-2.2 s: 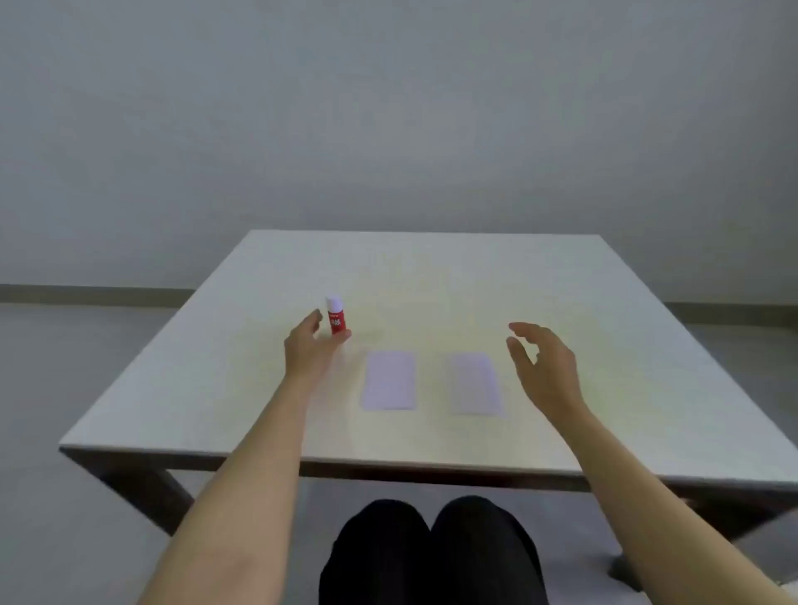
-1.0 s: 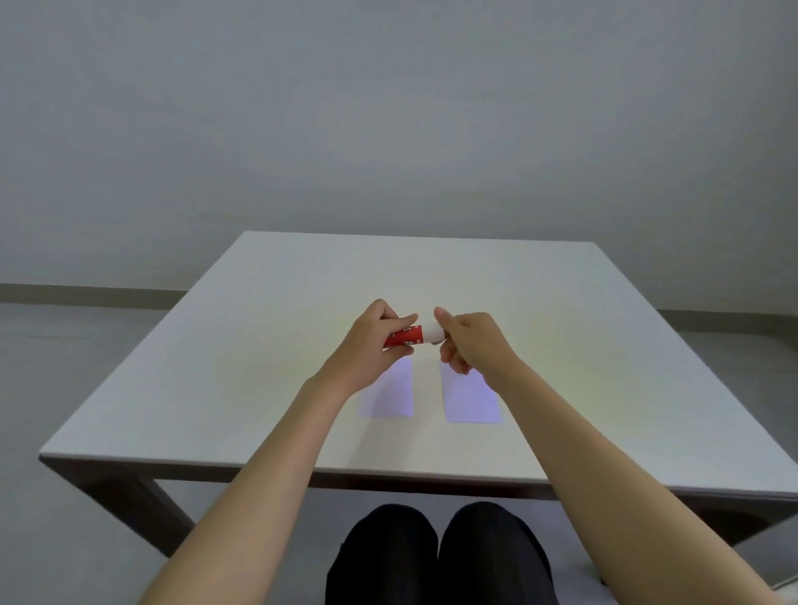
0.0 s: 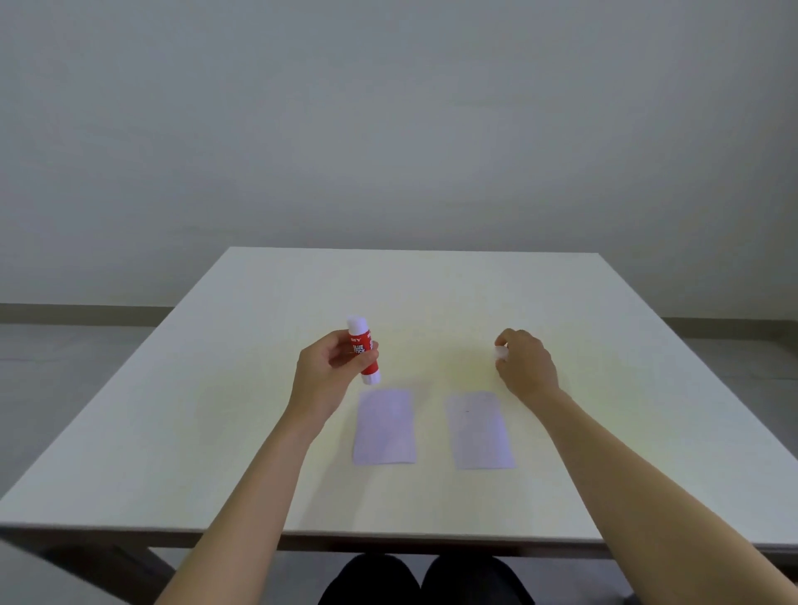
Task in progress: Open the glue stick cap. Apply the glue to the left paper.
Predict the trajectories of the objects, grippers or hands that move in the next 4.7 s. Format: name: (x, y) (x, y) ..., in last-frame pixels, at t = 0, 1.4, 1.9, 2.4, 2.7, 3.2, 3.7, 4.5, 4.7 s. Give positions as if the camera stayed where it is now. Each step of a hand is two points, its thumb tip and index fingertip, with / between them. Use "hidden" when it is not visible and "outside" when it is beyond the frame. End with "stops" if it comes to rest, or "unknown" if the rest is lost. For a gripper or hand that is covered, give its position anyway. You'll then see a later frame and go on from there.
red glue stick: (364, 351) (413, 322) (412, 332) (401, 335) (432, 338) (398, 384) (384, 394) (398, 383) (388, 405)
left hand: (373, 351)/(371, 338) (423, 314)/(410, 316) (422, 328)/(413, 328) (409, 332)/(406, 329) (394, 367)/(390, 326) (377, 443)/(373, 372) (374, 449)/(374, 378) stops
right hand: (508, 351)/(502, 349) (447, 318)/(422, 359) (425, 340)/(438, 379) (426, 332)/(410, 370) (439, 338)/(427, 341) (389, 384)/(390, 385) (376, 395)/(381, 394) (392, 384)/(392, 393) (379, 408)/(387, 414)

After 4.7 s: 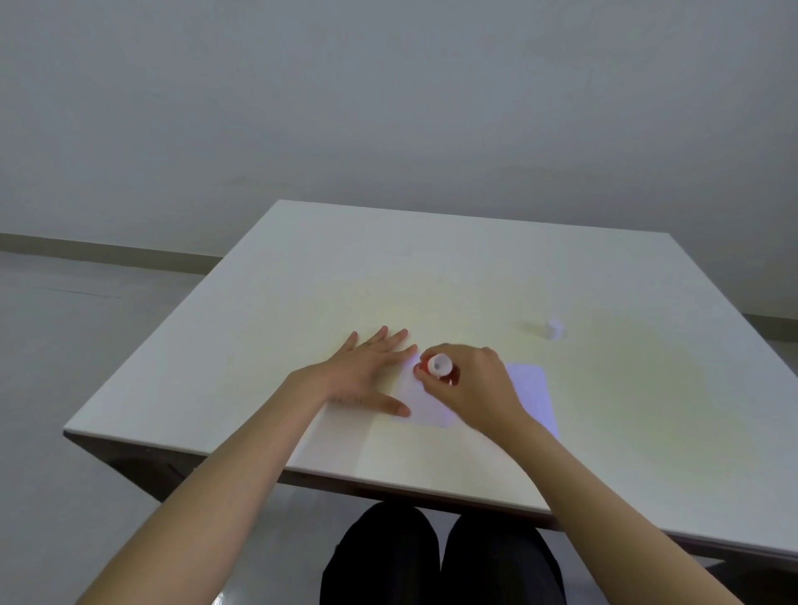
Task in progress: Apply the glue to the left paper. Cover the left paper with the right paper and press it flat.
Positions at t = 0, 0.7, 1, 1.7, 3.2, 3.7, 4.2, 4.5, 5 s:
red glue stick: (433, 368) (453, 357) (449, 399) (465, 363) (488, 370) (462, 352) (383, 301) (377, 303) (372, 311)
left hand: (410, 410)/(417, 341) (408, 410)/(415, 341) (408, 410)/(415, 341) (407, 412)/(415, 341) (408, 410)/(414, 338) (464, 354)/(472, 350) (389, 304)/(392, 301) (383, 302)/(374, 303) (380, 314)/(368, 312)
right hand: (424, 369)/(431, 377) (446, 359)/(447, 369) (438, 402)/(442, 408) (460, 364)/(460, 373) (481, 369)/(481, 374) (465, 354)/(446, 350) (434, 397)/(427, 387) (411, 413)/(416, 379) (413, 412)/(414, 388)

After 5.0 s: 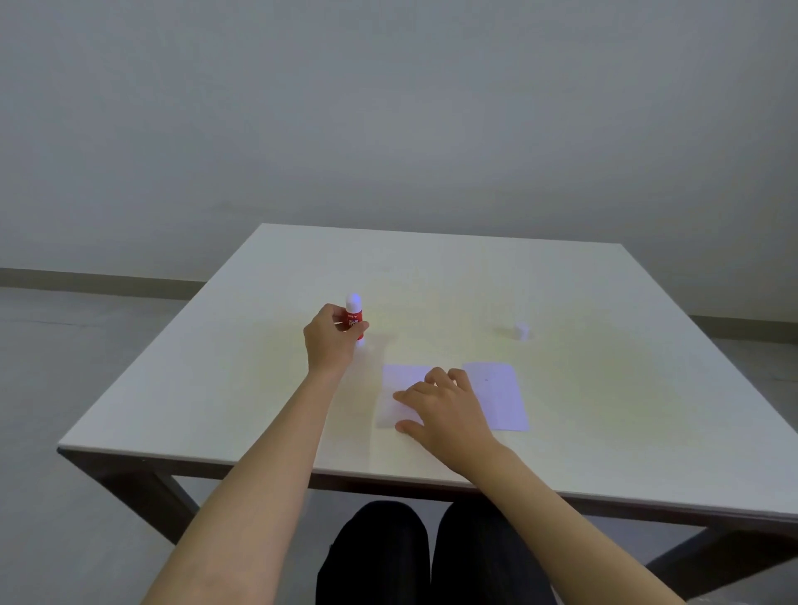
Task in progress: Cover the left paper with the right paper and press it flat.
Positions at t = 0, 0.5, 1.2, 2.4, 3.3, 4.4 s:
small white paper sheet: (407, 394) (459, 328) (508, 335) (504, 388) (503, 392) (492, 398)
left hand: (362, 323)/(351, 322) (427, 345)/(430, 359) (475, 342)/(481, 352) (476, 384)/(470, 387) (473, 391)/(466, 386) (478, 415)/(475, 360)
right hand: (396, 410)/(397, 388) (481, 330)/(472, 327) (530, 366)/(525, 369) (521, 415)/(534, 422) (519, 418)/(544, 414) (507, 412)/(514, 397)

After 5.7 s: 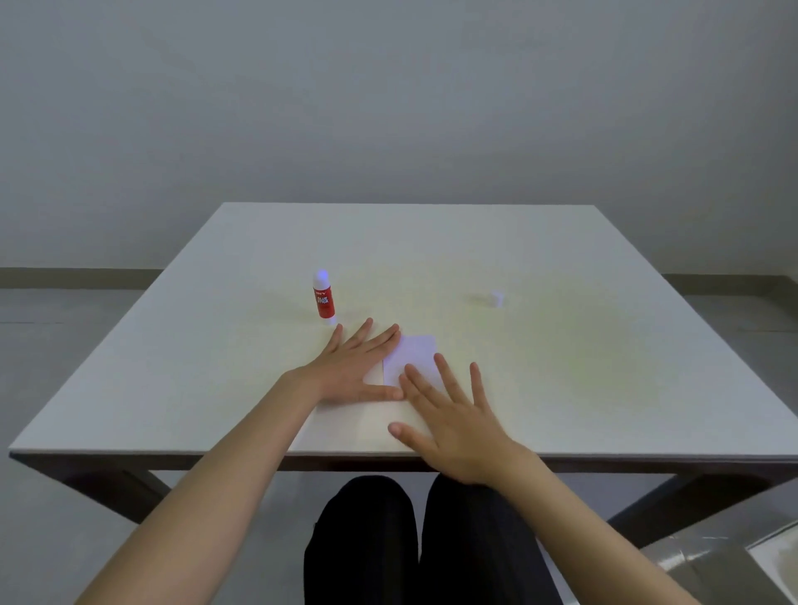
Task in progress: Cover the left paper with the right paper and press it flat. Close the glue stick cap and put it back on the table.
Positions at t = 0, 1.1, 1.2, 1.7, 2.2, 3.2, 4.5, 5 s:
red glue stick: (324, 301) (324, 301) (324, 301) (324, 301) (324, 301) (324, 301) (410, 302) (422, 313)
left hand: (405, 394)/(398, 329) (403, 394)/(398, 324) (402, 394)/(398, 325) (405, 400)/(397, 324) (405, 400)/(397, 324) (396, 363)/(390, 316) (417, 299)/(423, 290) (433, 312)/(428, 304)
right hand: (393, 427)/(402, 366) (394, 384)/(390, 344) (387, 394)/(377, 356) (411, 377)/(416, 334) (404, 440)/(404, 375) (404, 386)/(404, 340) (403, 330)/(408, 332) (412, 345)/(409, 346)

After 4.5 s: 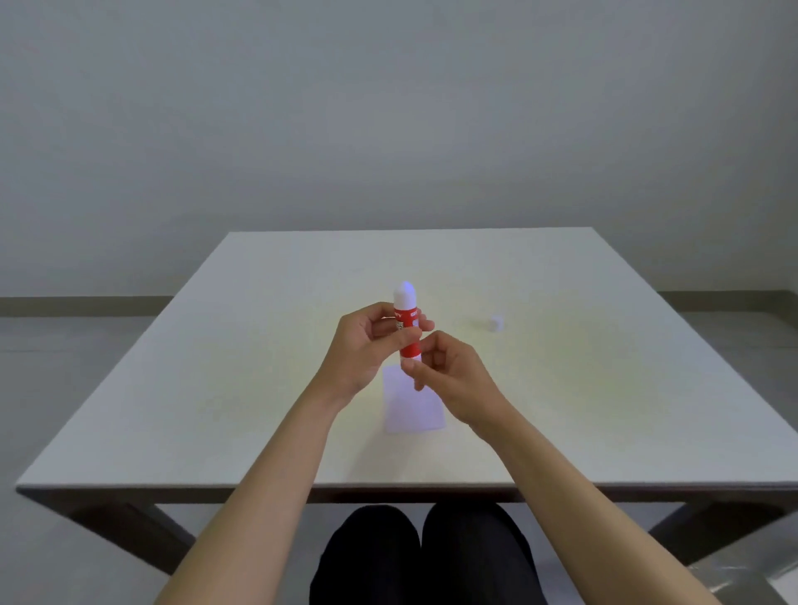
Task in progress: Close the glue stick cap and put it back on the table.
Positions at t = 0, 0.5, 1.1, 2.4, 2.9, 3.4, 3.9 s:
red glue stick: (409, 331) (422, 342) (404, 338) (396, 356) (384, 352) (340, 329) (347, 336)
white glue stick cap: (496, 323) (496, 323) (496, 323) (425, 351) (412, 340) (335, 306) (345, 316)
left hand: (416, 329)/(421, 320) (432, 341)/(426, 333) (421, 337)/(407, 331) (409, 361)/(409, 338) (399, 358)/(397, 335) (351, 328)/(343, 325) (365, 350)/(353, 341)
right hand: (403, 359)/(408, 361) (412, 374)/(409, 375) (397, 396)/(409, 354) (426, 329)/(416, 322) (402, 345)/(411, 331) (433, 352)/(454, 363) (437, 367)/(453, 363)

